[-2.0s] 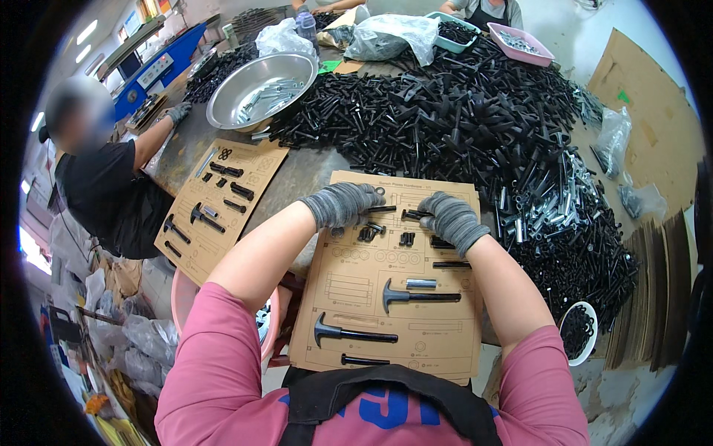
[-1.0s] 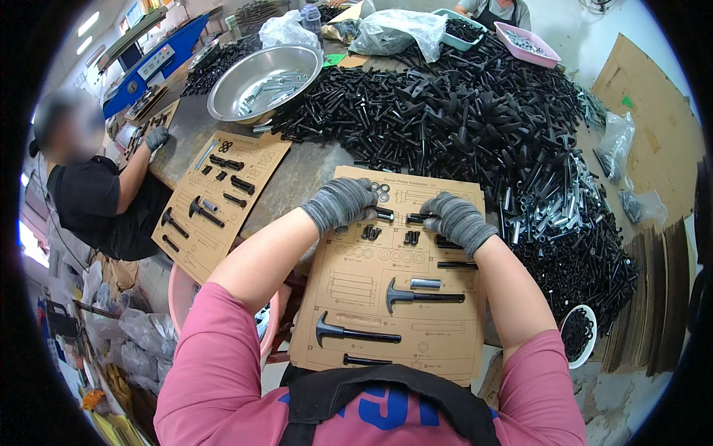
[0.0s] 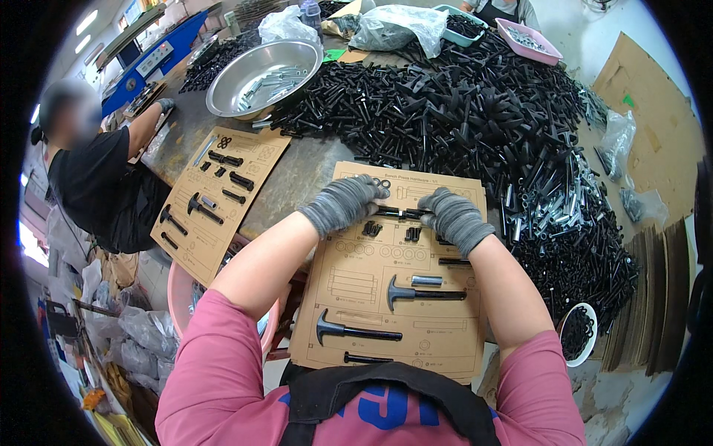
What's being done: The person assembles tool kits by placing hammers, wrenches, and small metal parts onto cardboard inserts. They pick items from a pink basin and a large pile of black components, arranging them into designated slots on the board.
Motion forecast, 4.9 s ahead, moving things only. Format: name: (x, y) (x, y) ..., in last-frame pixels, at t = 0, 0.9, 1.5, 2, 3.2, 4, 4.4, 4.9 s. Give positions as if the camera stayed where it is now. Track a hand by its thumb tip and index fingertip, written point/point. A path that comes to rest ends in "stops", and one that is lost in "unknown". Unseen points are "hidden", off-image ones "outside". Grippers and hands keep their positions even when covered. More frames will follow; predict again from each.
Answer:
left hand: (375, 207)/(380, 198) (357, 238)/(353, 217) (296, 341)/(283, 304) (303, 361)/(296, 311) (299, 364)/(297, 320) (353, 282)/(356, 256) (371, 260)/(373, 245) (369, 258)/(385, 246)
right hand: (422, 217)/(422, 205) (467, 255)/(465, 243) (481, 304)/(481, 286) (481, 306)/(480, 288) (575, 308)/(578, 302) (401, 252)/(411, 248) (405, 249)/(414, 239) (412, 258)/(404, 243)

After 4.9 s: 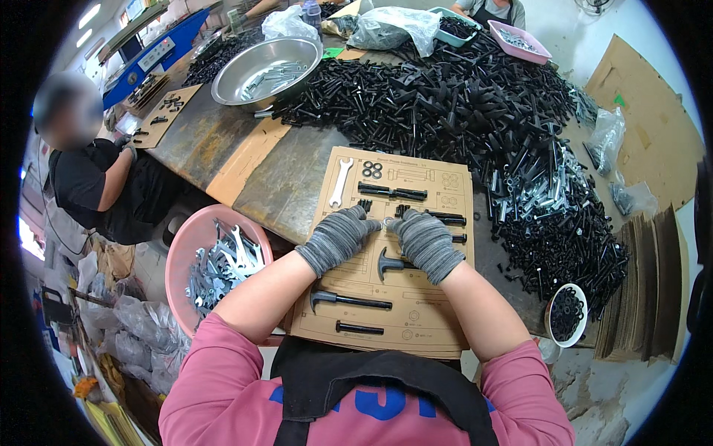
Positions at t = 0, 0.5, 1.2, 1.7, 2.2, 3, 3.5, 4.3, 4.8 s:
pair of black washers: (381, 224) (380, 227) (367, 223) (367, 222) (368, 223) (380, 226) (382, 227) (378, 228) (196, 167)
pair of black washers: hidden hidden hidden hidden hidden hidden (408, 230) (404, 229) (200, 171)
left hand: (362, 236)/(377, 225) (360, 238)/(377, 225) (354, 226)/(365, 217) (353, 227)/(365, 218) (353, 227)/(365, 219) (362, 231)/(370, 221) (362, 235)/(374, 221) (375, 237)/(386, 225) (292, 320)/(283, 287)
right hand: (402, 236)/(395, 222) (408, 235)/(400, 225) (558, 309)/(564, 298) (560, 297)/(561, 291) (558, 305)/(561, 295) (454, 241)/(455, 236) (425, 232)/(421, 226) (442, 234)/(434, 221) (471, 270)/(469, 252)

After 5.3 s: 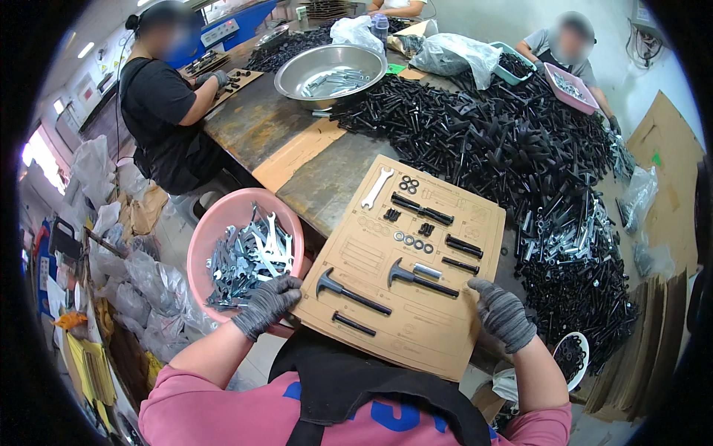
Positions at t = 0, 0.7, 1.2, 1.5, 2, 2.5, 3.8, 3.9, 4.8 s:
printed cardboard insert: (403, 262) (305, 217) (292, 204) (275, 187) (265, 162) (257, 156) stops
left hand: (299, 297)/(303, 291) (210, 243)/(226, 232) (249, 248)/(259, 238) (220, 221)/(235, 213) (213, 190)/(218, 191) (276, 167)/(268, 149) (424, 235)/(430, 217) (423, 234)/(429, 216) (405, 282)/(416, 267)
right hand: (481, 301)/(473, 283) (368, 257)/(357, 239) (354, 246)/(347, 225) (402, 248)/(398, 223) (485, 282)/(490, 256) (486, 293)/(489, 275) (564, 207)/(566, 204) (549, 211)/(550, 203) (488, 299)/(498, 286)

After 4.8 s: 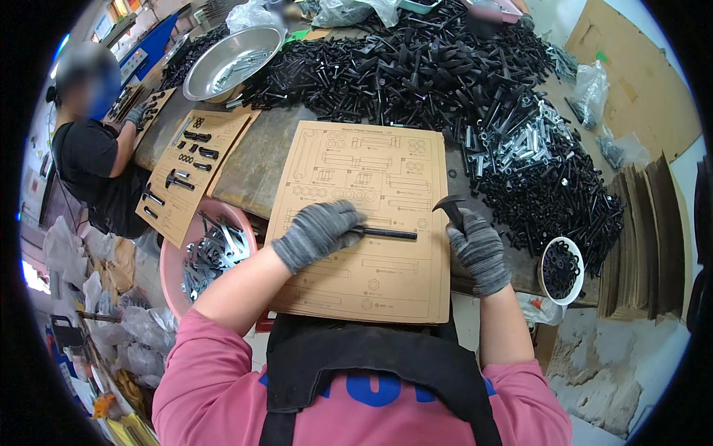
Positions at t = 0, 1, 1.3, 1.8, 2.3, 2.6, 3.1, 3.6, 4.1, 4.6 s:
black hammer-shaped bolt: (458, 221) (318, 266) (322, 284) (325, 271) stops
silver metal sleeve: hidden hidden hidden hidden hidden hidden (404, 195) (390, 220) stops
left hand: (356, 236)/(362, 217) (290, 233)/(290, 211) (297, 280)/(299, 256) (298, 292)/(300, 260) (313, 205)/(308, 175) (330, 187)/(326, 167) (333, 185)/(330, 167) (332, 187)/(330, 170) stops
right hand: (451, 228)/(457, 212) (327, 275)/(328, 260) (375, 280)/(376, 267) (371, 283)/(373, 271) (500, 188)/(503, 175) (518, 150)/(517, 147) (409, 199)/(407, 189) (409, 218)/(411, 209) (578, 212)/(588, 180) (591, 190)/(592, 175)

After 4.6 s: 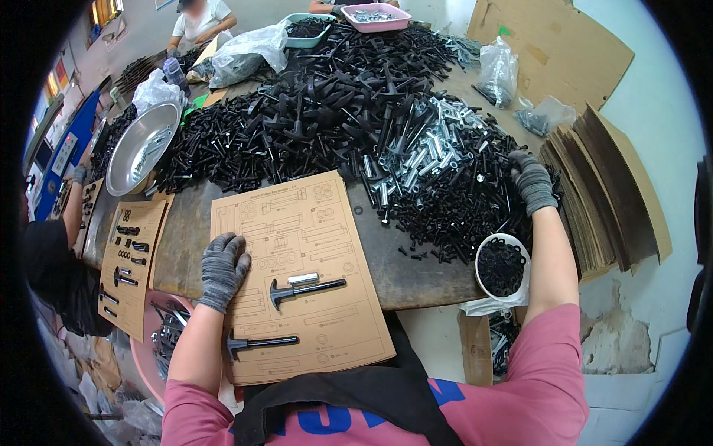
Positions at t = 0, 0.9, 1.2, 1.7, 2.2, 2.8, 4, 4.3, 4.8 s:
pair of long black bolts: hidden (306, 210) (303, 227) (317, 227) (328, 231) stops
long black bolt: hidden hidden (325, 234) (331, 234) (333, 242) (336, 251) (330, 253) stops
long black bolt: hidden hidden hidden hidden hidden (275, 224) (287, 362) (287, 363) (281, 365)
left hand: (245, 258)/(239, 241) (297, 217)/(297, 211) (294, 229)/(290, 223) (315, 241)/(308, 227) (321, 240)/(313, 228) (285, 236)/(278, 220) (283, 370)/(276, 360) (284, 369)/(277, 358) (310, 331)/(306, 309)
right hand: (516, 171)/(512, 155) (346, 213)/(340, 194) (334, 223)/(329, 213) (380, 200)/(373, 186) (369, 213)/(368, 202) (352, 252)/(350, 248) (388, 266)/(382, 253) (414, 267)/(411, 255) (422, 256)/(424, 244)

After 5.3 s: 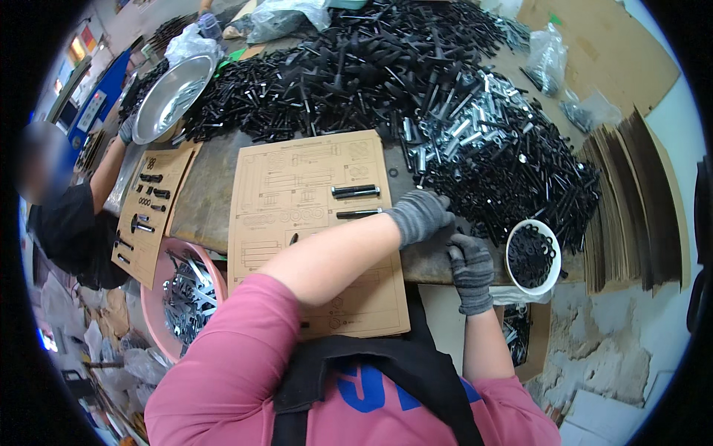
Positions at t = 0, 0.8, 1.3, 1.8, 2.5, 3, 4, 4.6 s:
left hand: (437, 223)/(448, 216) (301, 202)/(313, 192) (300, 181)/(310, 164) (299, 211)/(300, 186) (316, 203)/(312, 191) (310, 205)/(309, 185) (433, 211)/(440, 206) (407, 197)/(412, 190)
right hand: (452, 248)/(455, 240) (367, 202)/(365, 194) (322, 184)/(319, 180) (331, 189)/(332, 182) (328, 188)/(328, 182) (448, 217)/(449, 207) (449, 229)/(454, 218) (456, 220)/(457, 211)

